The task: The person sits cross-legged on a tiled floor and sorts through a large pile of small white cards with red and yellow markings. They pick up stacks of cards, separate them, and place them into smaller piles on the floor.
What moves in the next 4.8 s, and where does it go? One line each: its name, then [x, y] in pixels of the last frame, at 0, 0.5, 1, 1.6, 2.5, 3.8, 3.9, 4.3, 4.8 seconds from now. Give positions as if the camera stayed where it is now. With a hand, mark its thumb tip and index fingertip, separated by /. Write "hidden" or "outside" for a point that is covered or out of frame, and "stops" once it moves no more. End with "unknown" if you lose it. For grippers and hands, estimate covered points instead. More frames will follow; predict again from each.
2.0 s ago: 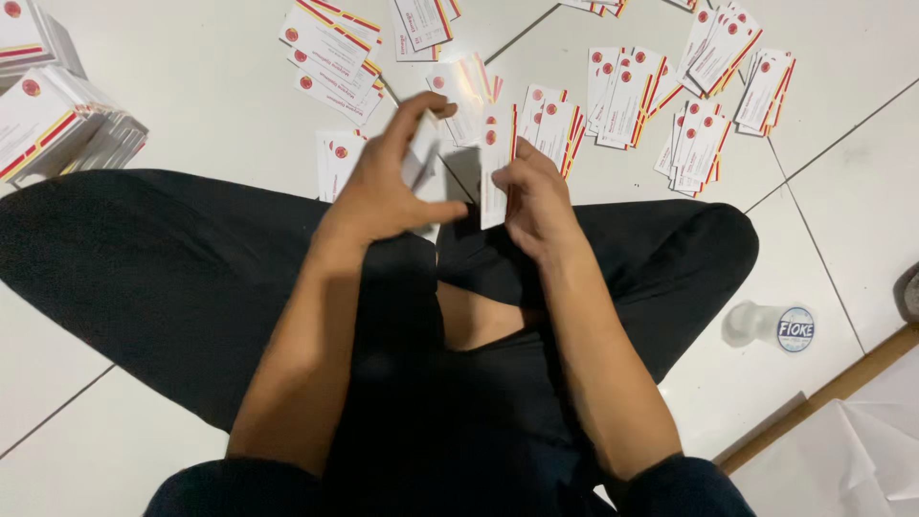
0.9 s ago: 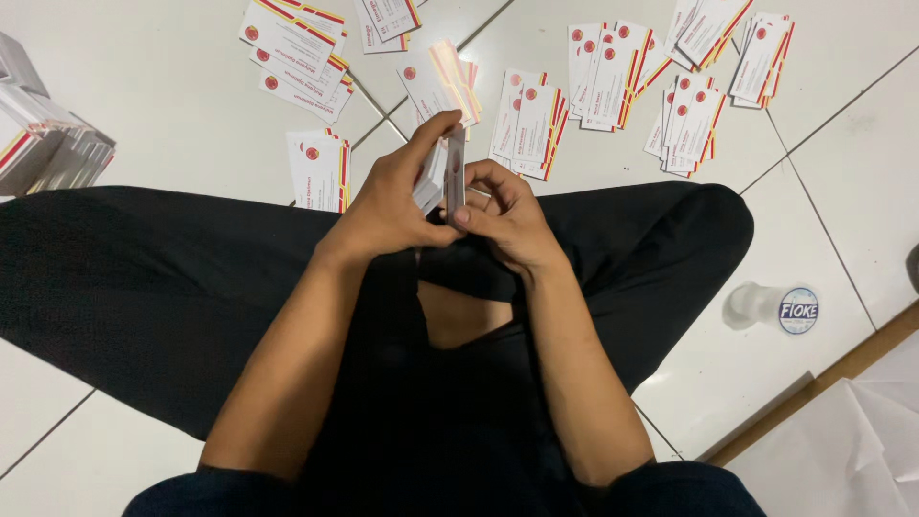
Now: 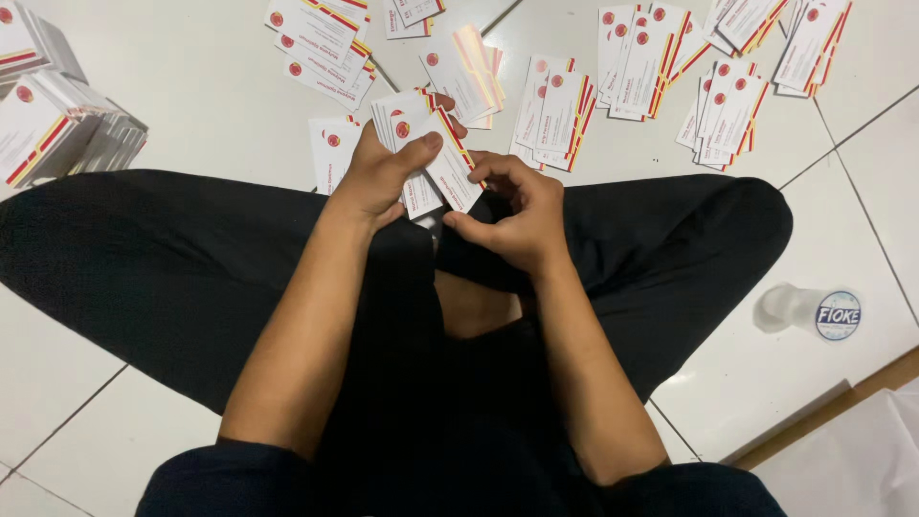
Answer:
thick handful of white cards with red and yellow stripes: [406, 144] [402, 146] [410, 145] [409, 148] [477, 186] [500, 171] [495, 170] [466, 132] [451, 143]
thin packet of white business cards: [449, 161] [443, 158] [466, 138] [459, 140] [603, 77] outside outside outside outside
left hand: [440, 139]/[447, 107] [441, 145]/[440, 106] [471, 153]/[446, 108] [457, 149]/[444, 130] [509, 197]/[480, 149] [507, 174]/[517, 162] [509, 177]/[510, 156] [485, 146]/[468, 119] [474, 158]/[464, 123]
right hand: [448, 216]/[474, 180] [445, 210]/[469, 188] [466, 191]/[491, 173] [459, 184]/[485, 168] [587, 114]/[608, 106] outside outside [481, 150]/[495, 121] [505, 148]/[509, 130]

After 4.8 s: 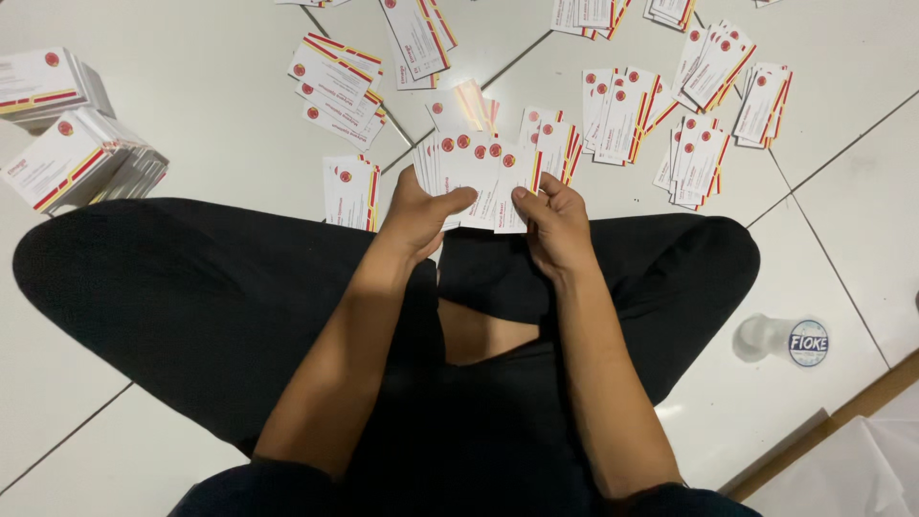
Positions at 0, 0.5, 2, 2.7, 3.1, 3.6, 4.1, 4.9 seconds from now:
thick handful of white cards with red and yellow stripes: [459, 178] [443, 172] [404, 170] [467, 196] [470, 196] [468, 196] [471, 192] [448, 175]
thin packet of white business cards: [514, 187] [502, 190] [506, 182] [490, 200] [491, 204] [484, 209] [479, 212] [484, 166]
left hand: [481, 192]/[471, 162] [483, 188]/[464, 154] [425, 172]/[440, 137] [497, 260]/[465, 122] [488, 246]/[489, 141] [490, 252]/[485, 147] [492, 240]/[486, 142] [489, 177]/[474, 158]
right hand: [509, 183]/[512, 168] [504, 189]/[510, 171] [503, 195]/[502, 180] [493, 214]/[468, 185] [489, 216]/[467, 203] [472, 225]/[478, 206] [477, 229]/[479, 215] [480, 209]/[493, 192]

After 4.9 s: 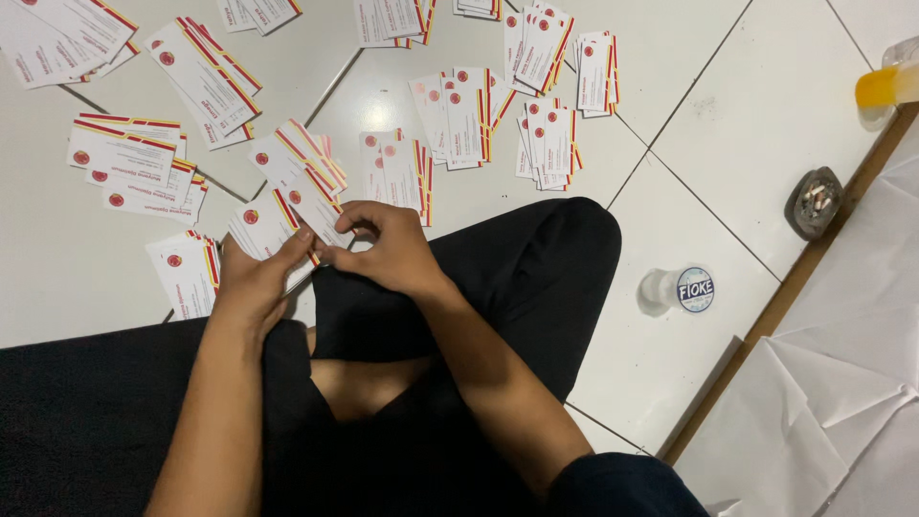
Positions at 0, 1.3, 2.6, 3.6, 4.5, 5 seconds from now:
thick handful of white cards with red and yellow stripes: [270, 234] [317, 234] [292, 212] [198, 213] [291, 192] [385, 195]
thin packet of white business cards: [316, 210] [379, 160] [363, 167] [440, 124] [535, 85] [485, 96]
left hand: [317, 224]/[299, 206] [344, 251]/[341, 257] [306, 230]/[316, 236] [199, 199]/[211, 193] [325, 199]/[312, 193] [383, 187]/[405, 187]
right hand: [325, 257]/[340, 232] [392, 194]/[402, 184] [382, 196]/[394, 187] [444, 166]/[460, 162] [533, 132]/[550, 128] [503, 133]/[514, 124]

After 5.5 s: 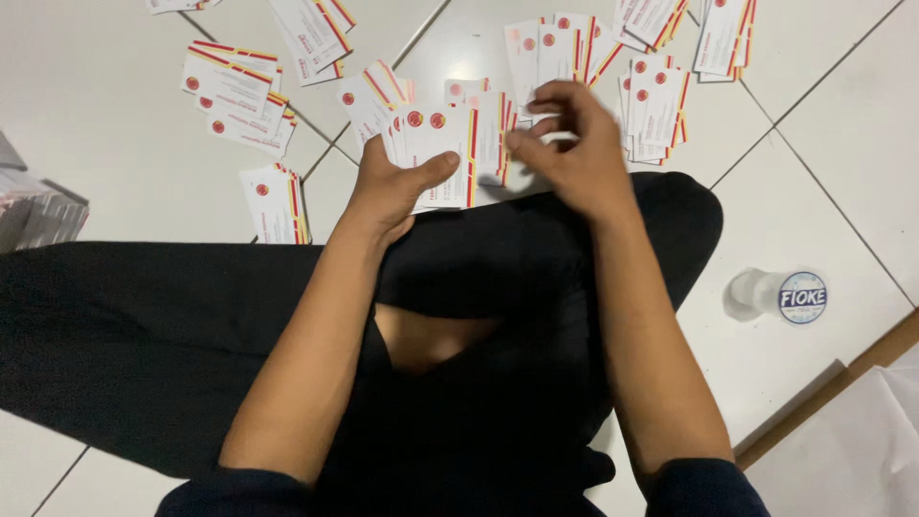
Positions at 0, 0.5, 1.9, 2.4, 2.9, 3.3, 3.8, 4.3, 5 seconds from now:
thick handful of white cards with red and yellow stripes: [435, 155] [392, 170] [282, 159] [277, 173] [410, 150] [424, 155] [412, 187] [399, 207] [396, 198]
thin packet of white business cards: hidden [460, 155] [565, 105] [528, 133] [478, 169] [468, 181] [447, 211] [430, 206] [422, 210]
left hand: [455, 155]/[420, 125] [421, 166]/[421, 140] [306, 131]/[313, 122] [276, 144]/[289, 133] [464, 177]/[444, 141] [477, 155]/[471, 129] [459, 190]/[457, 171] [445, 223]/[444, 198] [426, 167]/[437, 176]
right hand: [508, 140]/[533, 100] [437, 170]/[445, 152] [566, 118]/[564, 110] [543, 152]/[542, 143] [480, 187]/[485, 138] [464, 215]/[489, 178] [433, 269]/[451, 202] [419, 260]/[438, 195] [411, 261]/[425, 203]

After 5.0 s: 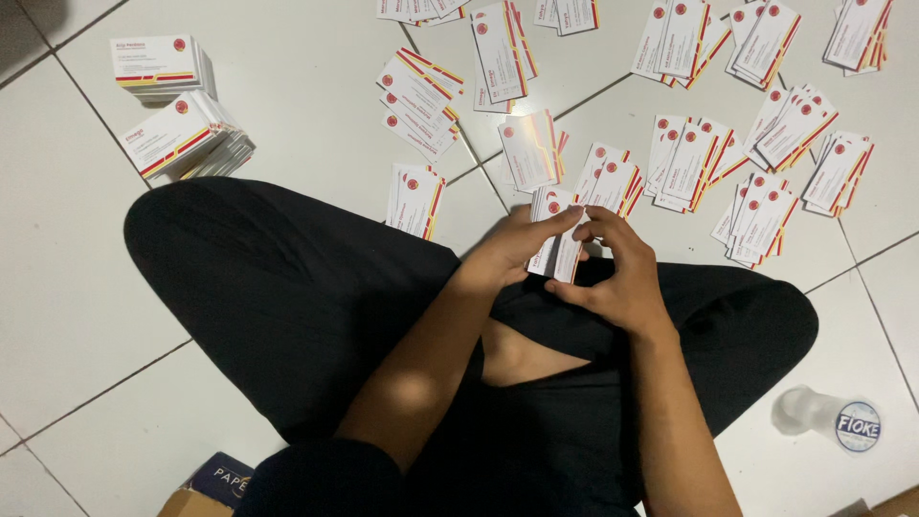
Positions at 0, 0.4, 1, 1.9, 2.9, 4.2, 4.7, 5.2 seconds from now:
thick handful of white cards with red and yellow stripes: [547, 227] [549, 225] [482, 188] [476, 184] [489, 188] [500, 200] [491, 197] [483, 196]
thin packet of white business cards: [570, 244] [576, 240] [652, 205] [532, 152] stops
thin packet of white business cards: hidden hidden hidden hidden [553, 208] [556, 211] [545, 225] [531, 223]
left hand: [593, 210]/[585, 219] [590, 198]/[585, 213] [503, 162]/[505, 170] [485, 167]/[492, 151] [529, 206]/[511, 168] [536, 204]/[509, 169] [531, 192]/[508, 166] [534, 176]/[511, 170]
right hand: [547, 284]/[581, 240] [552, 280]/[587, 235] [611, 222]/[662, 209] [520, 203]/[537, 152] [568, 201]/[572, 185] [559, 205]/[564, 190] [550, 221]/[552, 202] [533, 234]/[540, 220]

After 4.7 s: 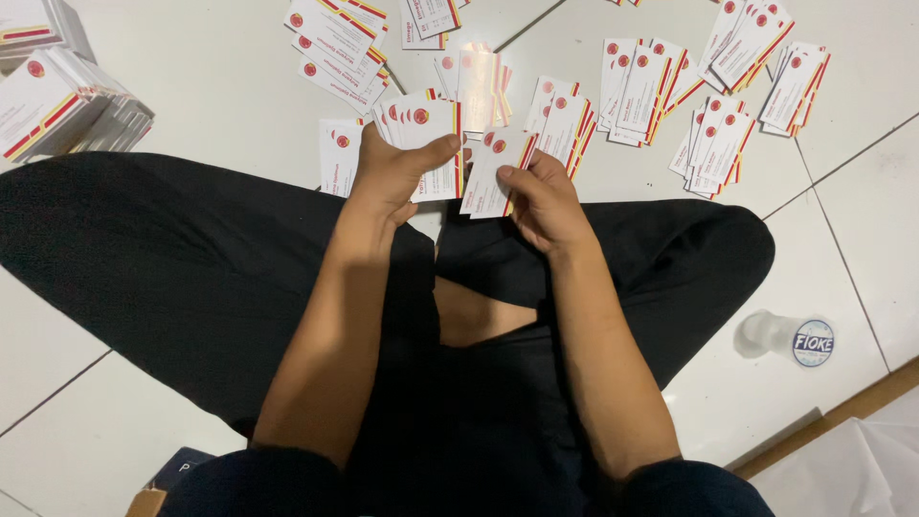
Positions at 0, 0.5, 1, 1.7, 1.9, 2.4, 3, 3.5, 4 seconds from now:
thick handful of white cards with red and yellow stripes: [424, 144] [415, 143] [240, 130] [436, 178] [444, 188] [427, 164] [398, 142] [409, 132] [424, 162]
thin packet of white business cards: [498, 172] [485, 173] [424, 174] [482, 209] [480, 211] [468, 179] outside stops
left hand: [465, 134]/[439, 106] [466, 114]/[444, 110] [258, 108]/[253, 93] [467, 275]/[470, 127] [471, 271]/[481, 146] [460, 224]/[449, 113] [396, 117]/[425, 129] [445, 98]/[431, 129] [451, 152]/[444, 138]
right hand: [492, 165]/[494, 144] [480, 182]/[487, 167] [446, 191]/[437, 171] [470, 196]/[460, 179] [472, 185]/[455, 171] [451, 201]/[457, 186] outside [460, 61]/[476, 47] [487, 175]/[497, 142]

